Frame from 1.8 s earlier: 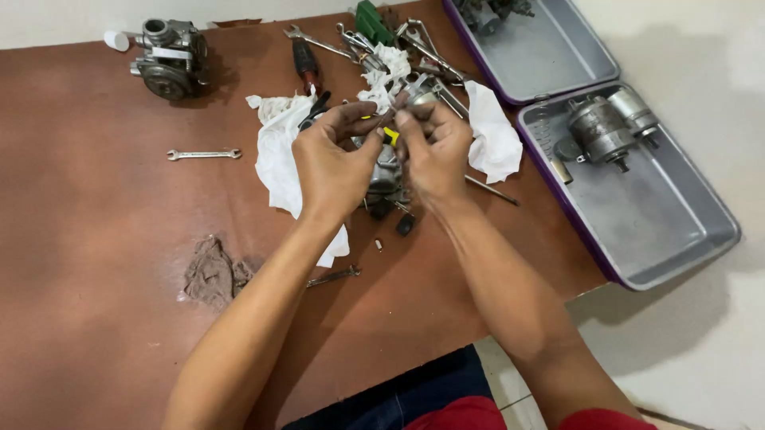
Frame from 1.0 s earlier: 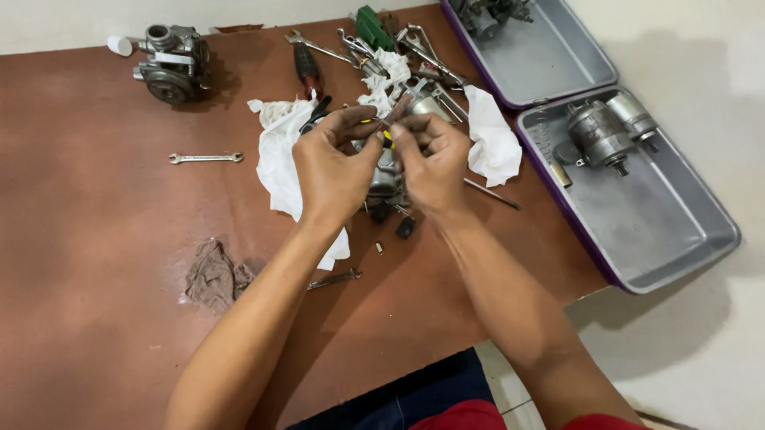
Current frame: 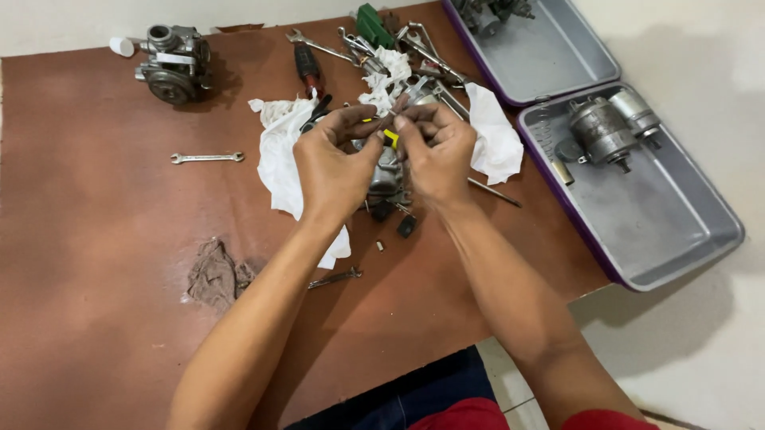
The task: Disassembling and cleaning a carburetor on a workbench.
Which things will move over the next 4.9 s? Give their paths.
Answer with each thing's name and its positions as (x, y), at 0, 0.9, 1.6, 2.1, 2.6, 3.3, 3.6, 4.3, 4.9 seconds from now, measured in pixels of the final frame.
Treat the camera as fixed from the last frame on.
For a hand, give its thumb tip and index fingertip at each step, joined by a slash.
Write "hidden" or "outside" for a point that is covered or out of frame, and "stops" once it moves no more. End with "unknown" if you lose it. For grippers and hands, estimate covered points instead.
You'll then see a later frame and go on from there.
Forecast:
right hand: (398, 116)/(399, 115) (404, 117)/(406, 114) (389, 128)/(394, 123) (385, 131)/(389, 127) (392, 124)/(396, 120) (389, 128)/(394, 123) (400, 120)/(404, 115) (387, 131)/(393, 125) (398, 118)/(399, 115)

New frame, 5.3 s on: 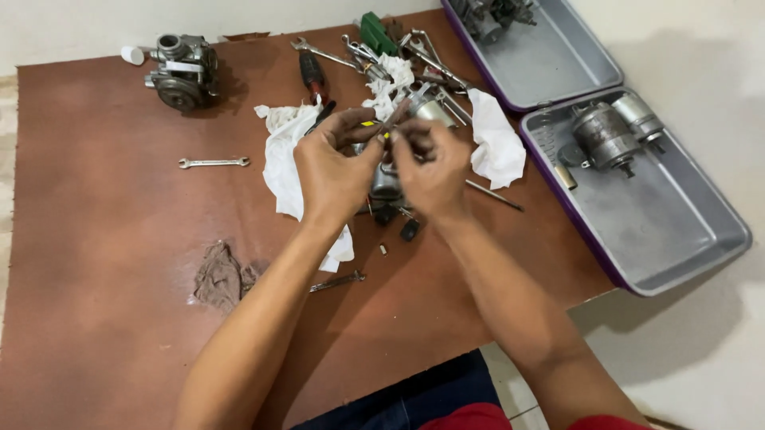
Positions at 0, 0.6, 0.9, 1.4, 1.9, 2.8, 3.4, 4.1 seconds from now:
thin metal pin: (387, 129) (386, 132) (385, 131) (395, 125) (402, 119) (388, 135) stops
right hand: (387, 134)/(393, 130) (390, 136)/(390, 131) (389, 137)/(390, 132) (396, 129)/(398, 125) (410, 123)/(411, 123) (402, 129)/(400, 131) (401, 134)/(400, 138) (396, 137)/(394, 137)

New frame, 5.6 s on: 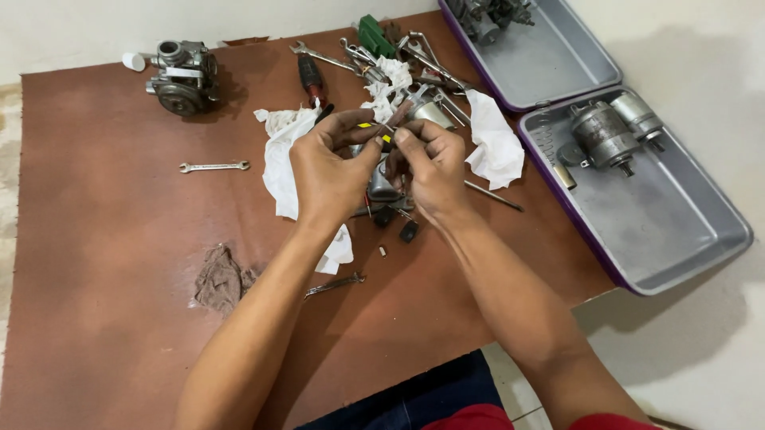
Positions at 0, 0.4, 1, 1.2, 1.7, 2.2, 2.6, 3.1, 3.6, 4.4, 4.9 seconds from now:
thin metal pin: (390, 129) (394, 129) (397, 121) (404, 119) (421, 113) (412, 117) (396, 129) (392, 132) (364, 165) (317, 220) (232, 272)
brown sandpaper strip: (397, 117) (395, 116) (396, 117) (394, 117) (392, 117) (393, 119) (393, 117) (358, 122) (295, 188) (288, 249) hidden
pinkish-brown rag: (222, 281) (222, 281) (222, 281) (222, 281) (222, 281) (222, 281) (222, 281) (222, 281) (222, 281) (222, 281) (242, 324)
left hand: (376, 145)/(373, 118) (374, 144)/(371, 116) (375, 145)/(372, 118) (375, 144)/(372, 116) (371, 143)/(366, 114) (372, 145)/(367, 116) (372, 143)/(368, 114) (332, 139)/(327, 113) (271, 191)/(273, 171) (218, 243)/(212, 230) (206, 270)/(212, 258)
right hand: (398, 129)/(395, 136) (398, 130)/(397, 132) (404, 121)/(404, 121) (409, 120)/(409, 119) (430, 115)/(435, 112) (421, 121)/(429, 116) (402, 133)/(408, 127) (399, 132)/(402, 125) (363, 178)/(359, 169) (331, 219)/(322, 213) (243, 265)/(246, 262)

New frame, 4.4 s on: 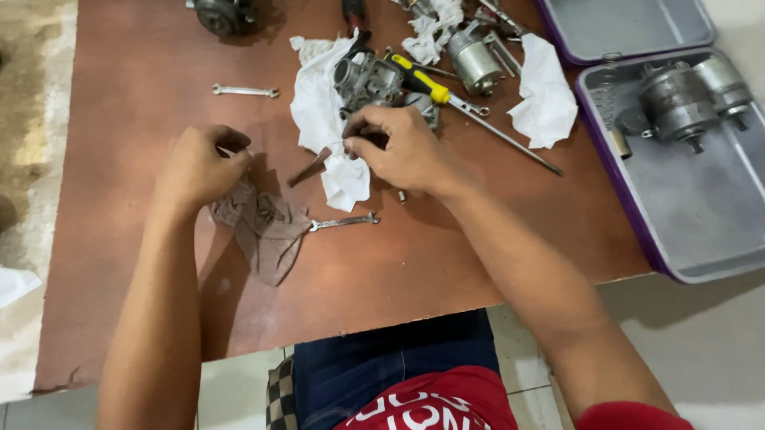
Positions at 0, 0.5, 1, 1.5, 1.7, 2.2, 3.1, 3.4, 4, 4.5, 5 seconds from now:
thin metal pin: (339, 142) (255, 186) (281, 169) (378, 144) (402, 132) (410, 127) (416, 122) (413, 119) (439, 98) (410, 119) (439, 99)
pinkish-brown rag: (265, 231) (267, 231) (270, 226) (328, 193) (348, 182) (353, 182) (357, 191) (356, 192) (352, 187) stops
left hand: (246, 159)/(242, 147) (234, 184)/(241, 175) (273, 159)/(280, 153) (368, 151)/(374, 130) (397, 141)/(399, 126) (398, 127)/(404, 115) (403, 121)/(400, 94) (403, 126)/(399, 88) (387, 118)/(386, 80) (396, 126)/(392, 85) (378, 116)/(369, 73)
right hand: (354, 143)/(346, 136) (265, 181)/(269, 178) (289, 167)/(286, 157) (383, 144)/(384, 133) (410, 134)/(406, 124) (415, 129)/(413, 131) (421, 125)/(417, 124) (419, 118)/(415, 123) (450, 95)/(451, 94) (413, 121)/(415, 114) (448, 95)/(449, 95)

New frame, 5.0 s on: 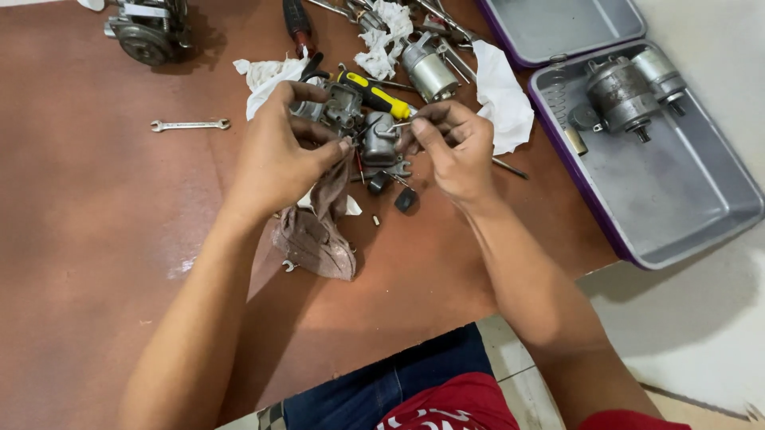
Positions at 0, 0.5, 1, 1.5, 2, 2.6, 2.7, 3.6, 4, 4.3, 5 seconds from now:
thin metal pin: (402, 124) (393, 129) (372, 153) (419, 100) (371, 102) (371, 105) (371, 105) (370, 116) (368, 119) (372, 110) (374, 103)
left hand: (340, 150)/(324, 103) (352, 179)/(359, 152) (354, 163)/(362, 148) (333, 136)/(332, 127) (307, 128)/(303, 112) (310, 136)/(305, 119) (310, 135)/(304, 119) (316, 132)/(305, 123) (317, 135)/(305, 124) stops
right hand: (411, 120)/(412, 119) (404, 126)/(404, 123) (380, 150)/(381, 140) (429, 107)/(432, 90) (382, 97)/(377, 90) (377, 98)/(374, 89) (377, 98)/(374, 89) (379, 123)/(373, 108) (377, 109)/(370, 104) (379, 103)/(377, 98) (382, 89)/(378, 94)

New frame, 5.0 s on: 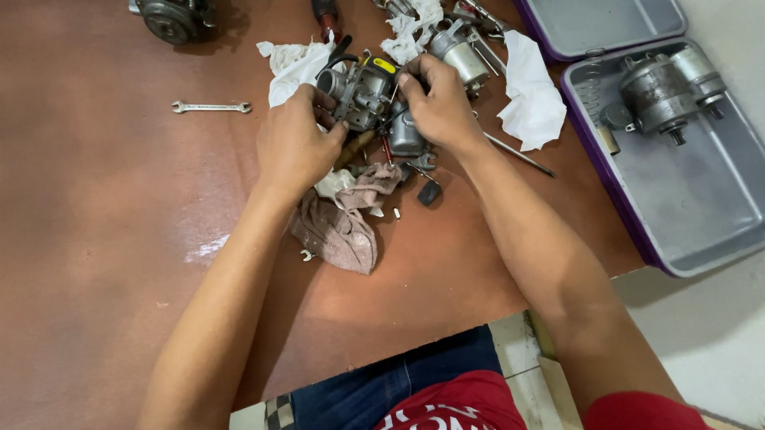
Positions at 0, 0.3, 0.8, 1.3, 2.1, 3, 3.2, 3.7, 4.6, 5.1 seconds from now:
thin metal pin: (394, 93) (396, 95) (395, 98) (395, 98) (359, 154) hidden hidden hidden (341, 213) (341, 213)
left hand: (332, 127)/(325, 115) (333, 128)/(326, 115) (333, 130)/(328, 114) (334, 130)/(327, 114) (332, 112)/(336, 108) (267, 51)/(279, 50) (267, 52)/(279, 53) (268, 56)/(279, 57) (290, 68)/(284, 60) (299, 105)/(291, 88)
right hand: (404, 79)/(400, 84) (403, 85)/(400, 85) (404, 89)/(398, 87) (399, 87)/(396, 89) (370, 154)/(362, 146) (352, 207)/(354, 201) (356, 208)/(356, 202) (338, 202)/(346, 195) (366, 159)/(349, 145) (409, 116)/(410, 96)

